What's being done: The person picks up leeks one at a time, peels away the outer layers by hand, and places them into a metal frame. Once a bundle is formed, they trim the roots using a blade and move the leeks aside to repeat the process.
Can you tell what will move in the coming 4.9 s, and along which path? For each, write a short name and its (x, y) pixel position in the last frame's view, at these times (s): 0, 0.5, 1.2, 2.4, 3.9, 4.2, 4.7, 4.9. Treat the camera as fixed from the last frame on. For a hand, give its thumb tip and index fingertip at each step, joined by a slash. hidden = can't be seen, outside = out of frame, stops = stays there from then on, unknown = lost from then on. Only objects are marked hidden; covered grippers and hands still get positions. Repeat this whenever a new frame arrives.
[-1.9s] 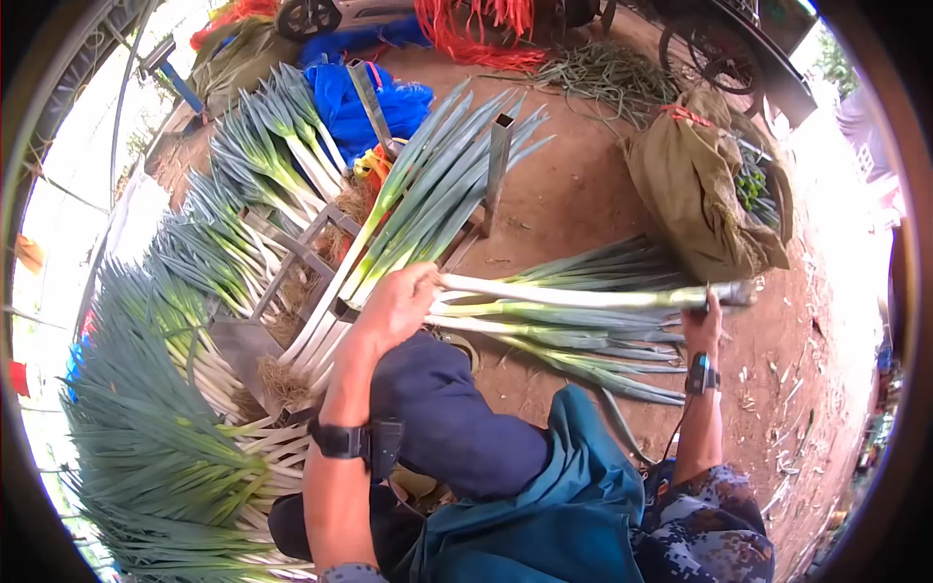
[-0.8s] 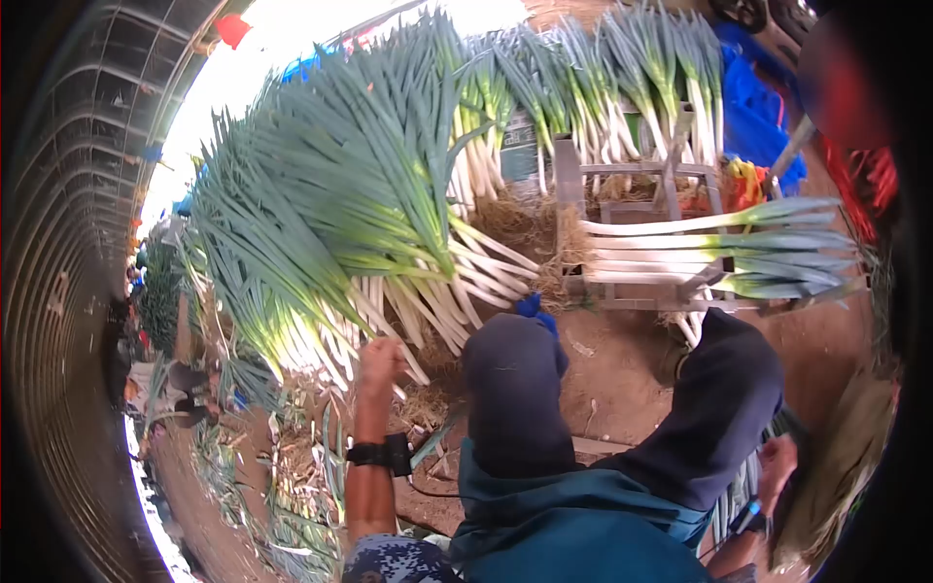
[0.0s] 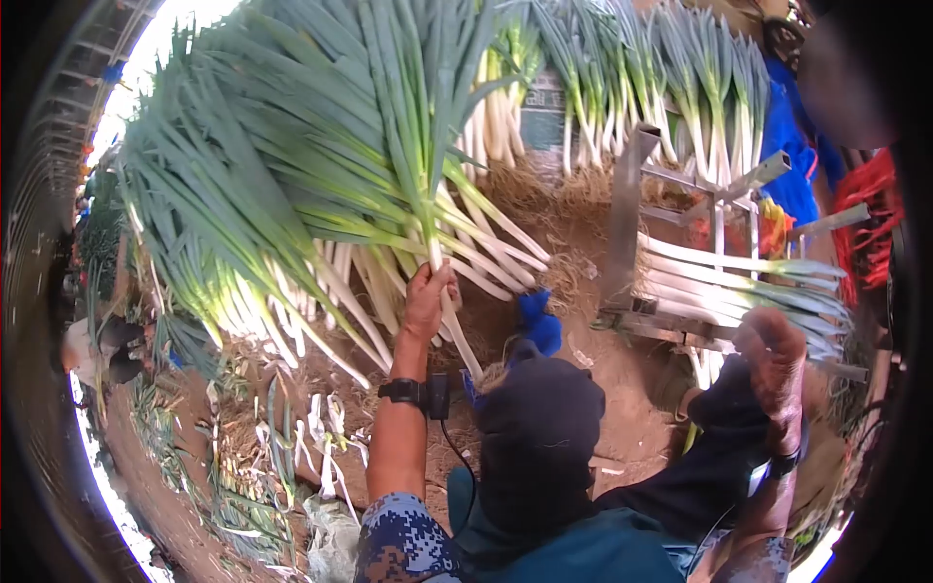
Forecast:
slender leek with roots: (427, 216) (374, 289) (611, 280) (881, 343) (797, 528) (732, 470) hidden hidden
left hand: (443, 264)/(450, 262) (384, 355)/(421, 326) (436, 477)/(439, 473) (508, 452)/(504, 433) (517, 423)/(507, 422) (475, 440)/(467, 436) (457, 423)/(459, 423) (466, 354)/(470, 354)
right hand: (743, 332)/(747, 320) (678, 327)/(675, 318) (608, 205)/(601, 166) unknown

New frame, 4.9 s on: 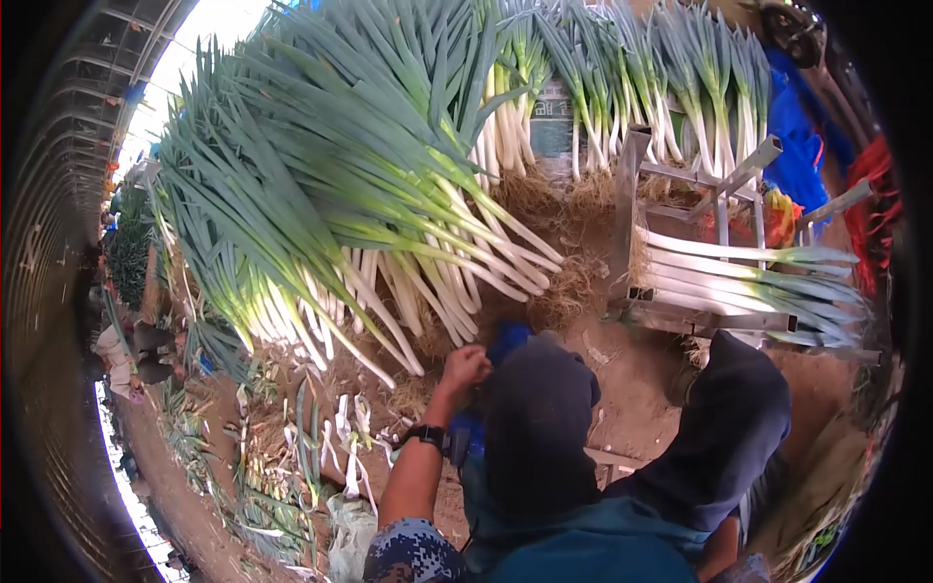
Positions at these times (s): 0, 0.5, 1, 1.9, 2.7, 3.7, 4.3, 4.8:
small bunch of leeks: (391, 238) (411, 246) (394, 255) (348, 298) (335, 294) (335, 294) hidden hidden
thick leek with fanned leaves: hidden hidden hidden hidden (424, 214) (401, 259) (361, 318) (360, 440)
left hand: (483, 350)/(487, 351) (486, 254)/(477, 250) (470, 274)/(464, 264) (415, 345)/(413, 340) (479, 228)/(473, 228) (438, 303)/(421, 296) (375, 373)/(393, 361) (390, 527)/(411, 506)
right hand: (712, 459)/(712, 456) (730, 488)/(728, 487) (744, 484)/(742, 484) (743, 473)/(740, 476) (731, 489)/(727, 494) (732, 480)/(727, 489) (820, 405)/(812, 411) (387, 498)/(388, 425)

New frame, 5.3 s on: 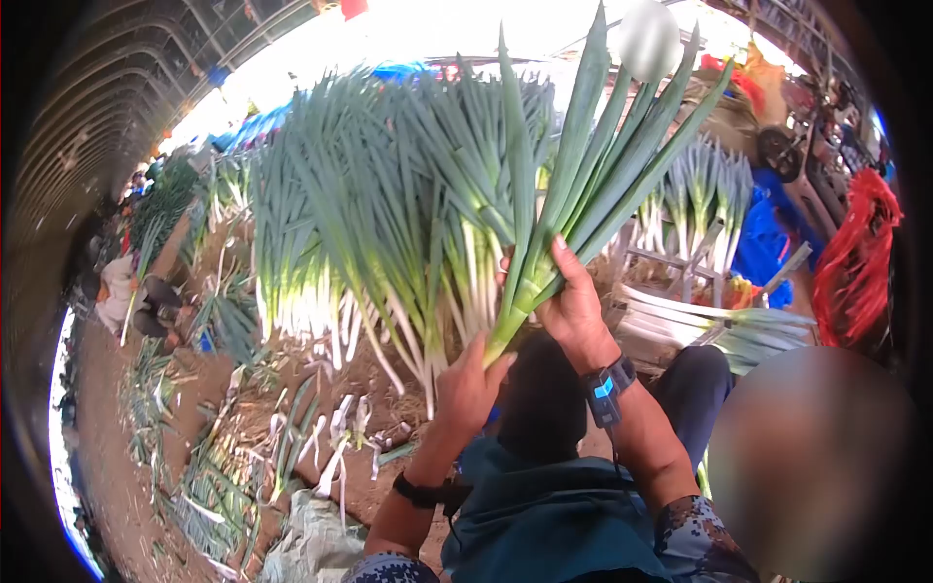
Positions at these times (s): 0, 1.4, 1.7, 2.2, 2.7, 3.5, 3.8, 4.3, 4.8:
thick leek with fanned leaves: (525, 294) (692, 261) (685, 263) (689, 264) (683, 279) (681, 282) (681, 284) (681, 283) (690, 271)
left hand: (506, 356)/(485, 332) (625, 304)/(626, 274) (620, 306)/(619, 282) (614, 322)/(613, 299) (622, 313)/(622, 313) (638, 318)/(635, 314) (632, 312)/(627, 316) (640, 302)/(635, 314) (661, 304)/(652, 297)
right hand: (562, 239)/(527, 239) (725, 239)/(697, 236) (731, 236)/(705, 224) (758, 249)/(716, 217) (719, 239)/(702, 236) (712, 245)/(702, 238) (714, 245)/(701, 236) (717, 246)/(707, 233) (735, 249)/(709, 233)

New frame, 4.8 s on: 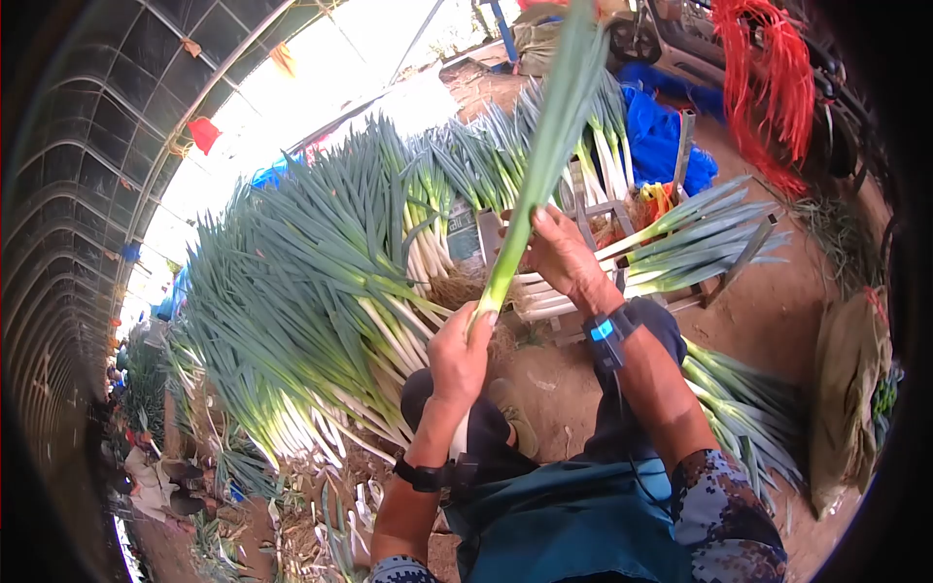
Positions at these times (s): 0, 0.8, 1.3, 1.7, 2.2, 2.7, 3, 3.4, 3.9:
thick leek with fanned leaves: (506, 265) (494, 280) (473, 270) (558, 322) (470, 285) (509, 279) (542, 233) (566, 216) (536, 243)
outer leek leaf with sheath: hidden hidden (515, 265) (501, 336) (414, 319) (255, 427) (280, 503) (335, 552) (246, 581)
left hand: (490, 316)/(482, 312) (474, 324)/(494, 332) (439, 325)/(478, 333) (504, 370)/(520, 358) (421, 332)/(437, 326) (241, 435)/(257, 428) (299, 509)/(306, 507) (329, 553)/(341, 550) (256, 564)/(252, 567)
right hand: (540, 211)/(515, 208) (519, 239)/(492, 229) (494, 265)/(485, 267) (478, 269)/(485, 294) (461, 283)/(452, 286) (495, 235)/(495, 243) (539, 222)/(529, 212) (555, 184)/(561, 194) (522, 217)/(516, 210)

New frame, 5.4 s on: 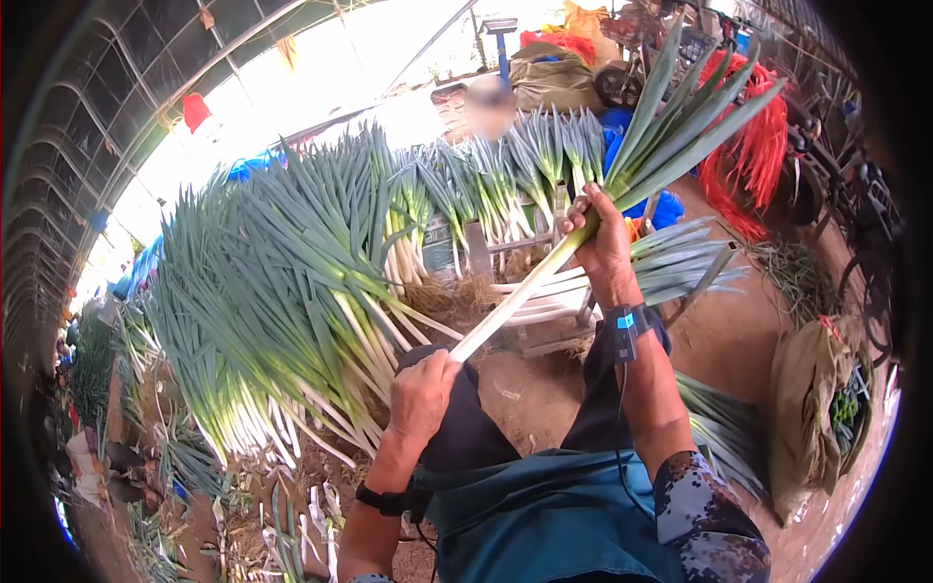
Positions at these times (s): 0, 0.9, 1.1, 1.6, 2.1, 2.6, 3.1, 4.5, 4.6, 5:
thick leek with fanned leaves: (580, 236) (565, 239) (568, 239) (547, 248) (507, 244) (552, 241) (551, 250) (593, 209) (595, 210) (630, 208)
strip of white leek skin: hidden (436, 348) (431, 355) (340, 389) hidden hidden hidden hidden hidden hidden
left hand: (452, 365)/(445, 365) (415, 355)/(412, 348) (405, 357)/(407, 354) (322, 403)/(323, 395) (394, 443)/(382, 419) (424, 418)/(404, 394) (419, 413)/(408, 394) (463, 316)/(449, 309) (466, 298)/(456, 289) (482, 262)/(479, 246)
right hand: (592, 187)/(588, 191) (590, 198)/(581, 188) (609, 190)/(580, 172) (592, 198)/(571, 206) (557, 191)/(514, 185) (583, 189)/(566, 204) (585, 192)/(573, 209) (617, 178)/(609, 185) (627, 181)/(620, 188) (646, 203)/(642, 203)

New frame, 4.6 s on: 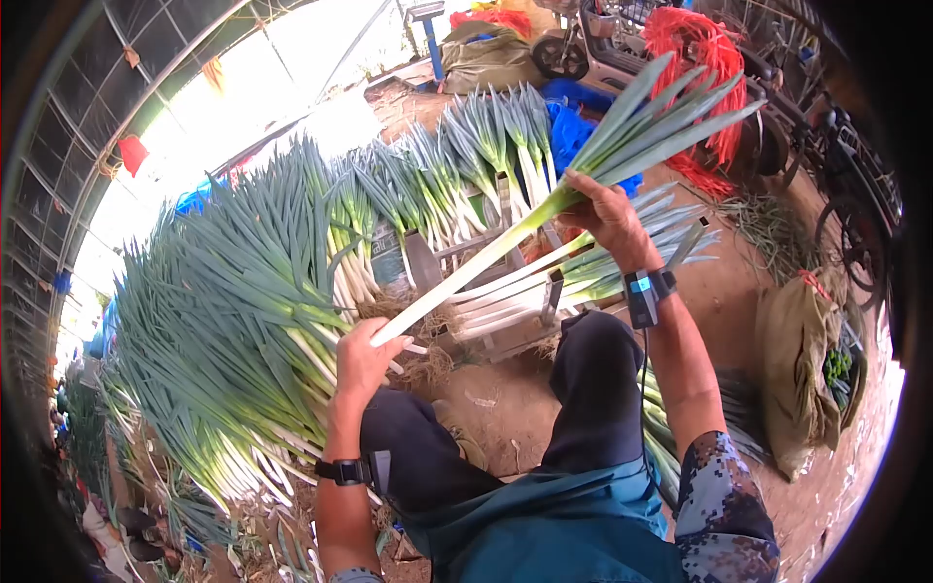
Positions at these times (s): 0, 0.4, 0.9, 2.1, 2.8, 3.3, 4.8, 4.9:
thick leek with fanned leaves: (539, 216) (583, 196) (584, 216) (545, 226) (541, 222) (548, 246) (549, 254) (542, 258)
left hand: (406, 340)/(393, 330) (423, 284)/(419, 266) (435, 285)/(433, 274) (511, 250)/(504, 242) (512, 249)/(504, 242) (517, 265)/(513, 259) (488, 268)/(487, 278) (484, 271)/(483, 279)
right hand: (574, 174)/(568, 182) (601, 188)/(596, 188) (606, 211)/(604, 209) (606, 221)/(603, 224) (581, 249)/(579, 248) (563, 239)/(570, 241) (553, 252)/(558, 246) (548, 258)/(554, 247)

